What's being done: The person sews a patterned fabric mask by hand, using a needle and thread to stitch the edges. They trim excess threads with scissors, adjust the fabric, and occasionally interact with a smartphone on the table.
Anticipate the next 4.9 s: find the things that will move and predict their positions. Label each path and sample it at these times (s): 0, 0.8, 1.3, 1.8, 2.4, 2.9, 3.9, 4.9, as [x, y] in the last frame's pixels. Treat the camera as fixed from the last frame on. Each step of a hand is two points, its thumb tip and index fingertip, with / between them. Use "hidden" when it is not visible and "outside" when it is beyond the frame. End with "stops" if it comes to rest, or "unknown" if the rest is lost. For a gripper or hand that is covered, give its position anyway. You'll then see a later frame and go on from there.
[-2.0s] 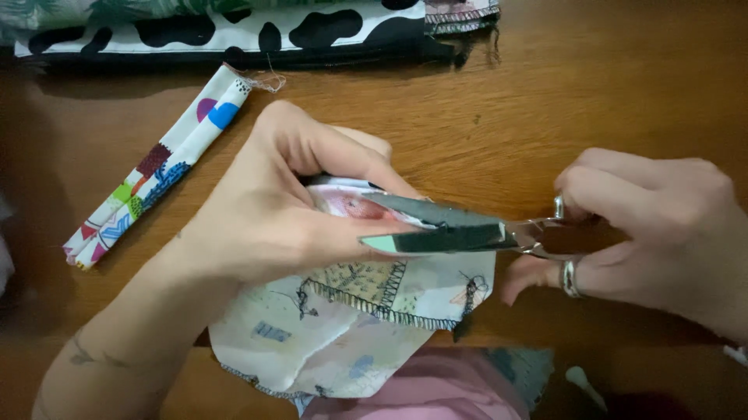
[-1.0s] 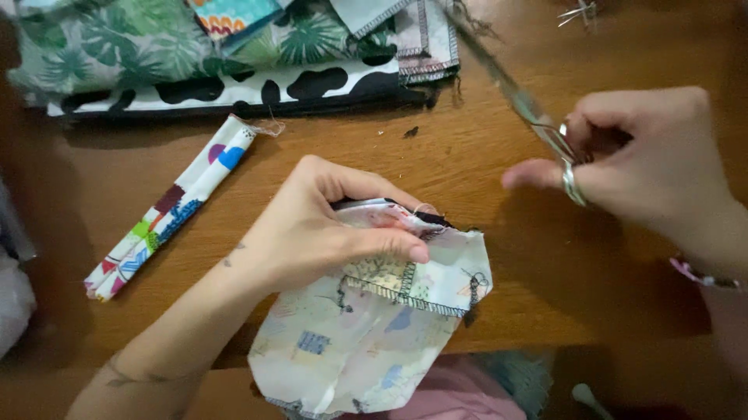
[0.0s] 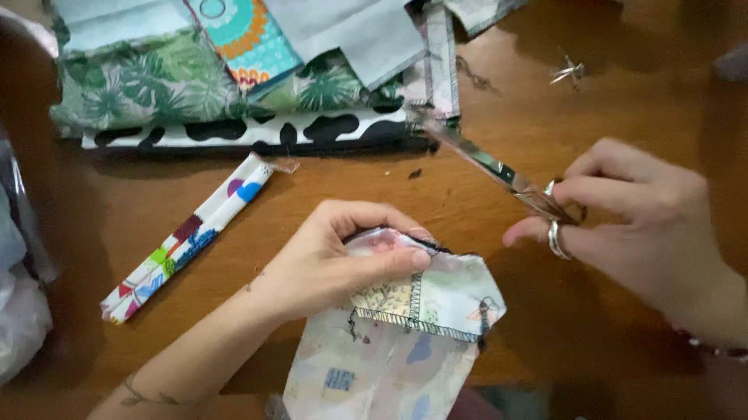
silver metal scissors: [505, 175] [488, 213] [493, 275] [487, 279] [486, 257] [482, 265] [472, 269] [473, 259]
pastel patterned fabric mask with grey lining: [395, 333] [397, 343] [368, 341] [364, 338] [357, 327] [363, 336] [364, 342] [363, 344]
left hand: [425, 259]/[430, 253] [432, 287]/[436, 276] [412, 296]/[420, 272] [415, 290]/[416, 281] [407, 273]/[414, 256] [415, 282]/[417, 266] [429, 291]/[419, 289] [427, 290]/[434, 275]
right hand: [507, 240]/[560, 213] [516, 287]/[555, 239] [527, 358]/[573, 267] [517, 363]/[557, 269] [508, 326]/[560, 265] [504, 345]/[551, 266] [483, 333]/[542, 266] [488, 310]/[550, 262]

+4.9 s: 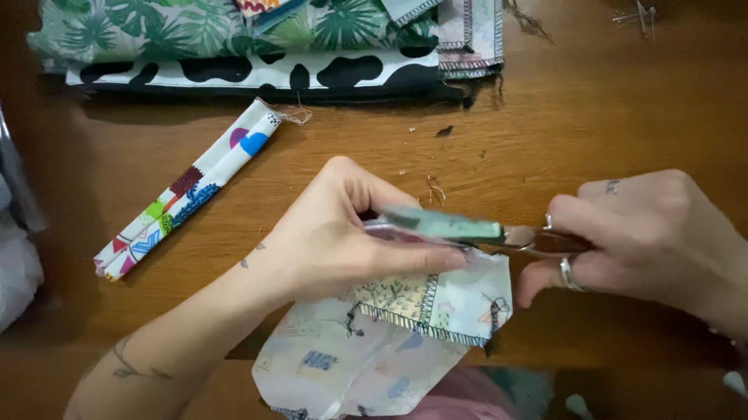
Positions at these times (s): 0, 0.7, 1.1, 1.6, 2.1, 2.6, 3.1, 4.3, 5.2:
silver metal scissors: [500, 234] [429, 5] outside outside stops
pastel patterned fabric mask with grey lining: [383, 327] [420, 334] [432, 362] outside outside [374, 360] [312, 371] [364, 267] [375, 283]
left hand: [464, 268]/[469, 250] [453, 240]/[468, 198] [445, 283]/[474, 247] outside outside [356, 305]/[372, 297] [314, 272]/[333, 255] [363, 177]/[374, 159] [385, 189]/[393, 174]
right hand: [515, 291]/[593, 242] [501, 29]/[502, 38] outside [330, 258]/[345, 136] [645, 249]/outside [667, 317]/outside [383, 326]/[411, 190] outside outside

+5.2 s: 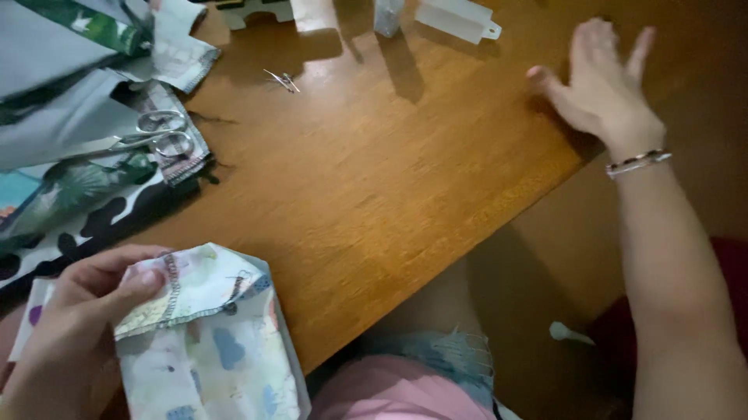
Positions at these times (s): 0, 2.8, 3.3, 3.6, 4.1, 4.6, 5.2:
pastel patterned fabric mask with grey lining: [208, 344] [219, 333] [216, 333] [223, 341] [207, 330] [229, 296] [230, 296]
left hand: [166, 273]/[176, 258] [193, 270]/[212, 256] [190, 267]/[211, 256] [208, 289]/[214, 253] [184, 273]/[176, 235] [189, 283]/[182, 225] [179, 271]/[190, 235]

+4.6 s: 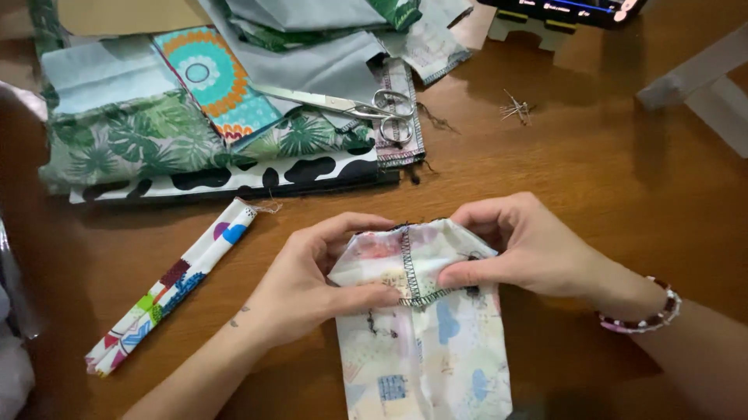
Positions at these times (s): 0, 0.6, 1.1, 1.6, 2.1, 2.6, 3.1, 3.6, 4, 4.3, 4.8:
pastel patterned fabric mask with grey lining: [421, 327] [418, 325] [413, 310] [407, 298] [398, 283] [444, 330] [385, 359] [393, 326] [370, 384] [373, 406] [373, 415]
left hand: [397, 301]/[397, 231] [390, 282]/[396, 242] [381, 283]/[380, 213] [363, 234]/[358, 172] [339, 277]/[363, 264] [354, 395]/[325, 357] outside outside [333, 350]/[276, 306] [294, 371]/[314, 399] outside
right hand: [442, 284]/[435, 258] [442, 269]/[437, 247] [453, 246]/[433, 185] [461, 210]/[452, 204] [475, 224]/[477, 182] [593, 279]/[591, 315] [493, 367]/[503, 379] [440, 272]/[434, 217] [421, 340]/[416, 314] [421, 336]/[426, 329] [431, 355]/[426, 315]

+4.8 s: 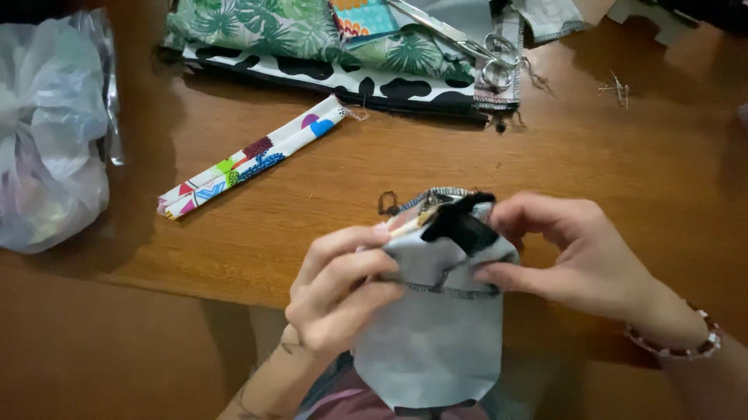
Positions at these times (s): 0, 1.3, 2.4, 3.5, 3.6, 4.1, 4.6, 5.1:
pastel patterned fabric mask with grey lining: [432, 301] [461, 262] [466, 245] [467, 254] [465, 255] [464, 250] [457, 254] [470, 247]
left hand: [388, 281]/[395, 284] [470, 192]/[454, 165] [453, 216]/[464, 184] [432, 210]/[426, 238] [440, 216]/[437, 244] [459, 231]/[460, 210] [447, 225]/[458, 210] [440, 232]/[474, 218]
right hand: [487, 277]/[494, 239] [505, 250]/[482, 214] [530, 262]/[543, 254] [517, 269]/[538, 240] [514, 269]/[537, 251] [518, 238]/[523, 240] [520, 266]/[533, 266] [527, 276]/[563, 271]

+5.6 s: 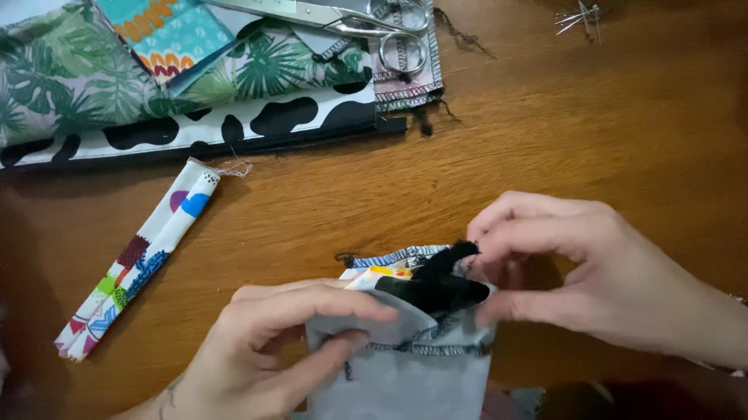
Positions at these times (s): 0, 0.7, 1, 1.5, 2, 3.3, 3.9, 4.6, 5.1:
pastel patterned fabric mask with grey lining: [403, 341] [391, 342] [390, 347] [397, 344] [398, 346] [405, 344] [407, 351] [401, 357] [397, 356]
left hand: [365, 335]/[390, 317] [376, 345]/[370, 314] [372, 342]/[366, 323] [349, 326]/[306, 329] [334, 317]/[366, 338] [333, 319]/[319, 310] [332, 319]/[379, 328] [363, 332]/[391, 346] [367, 336]/[404, 343]
right hand: [480, 324]/[473, 287] [460, 327]/[481, 270] [457, 315]/[478, 288] [478, 317]/[492, 303] [484, 318]/[541, 316] [492, 313]/[539, 300] [478, 311]/[450, 302] [476, 314]/[444, 320] [468, 322]/[438, 307]

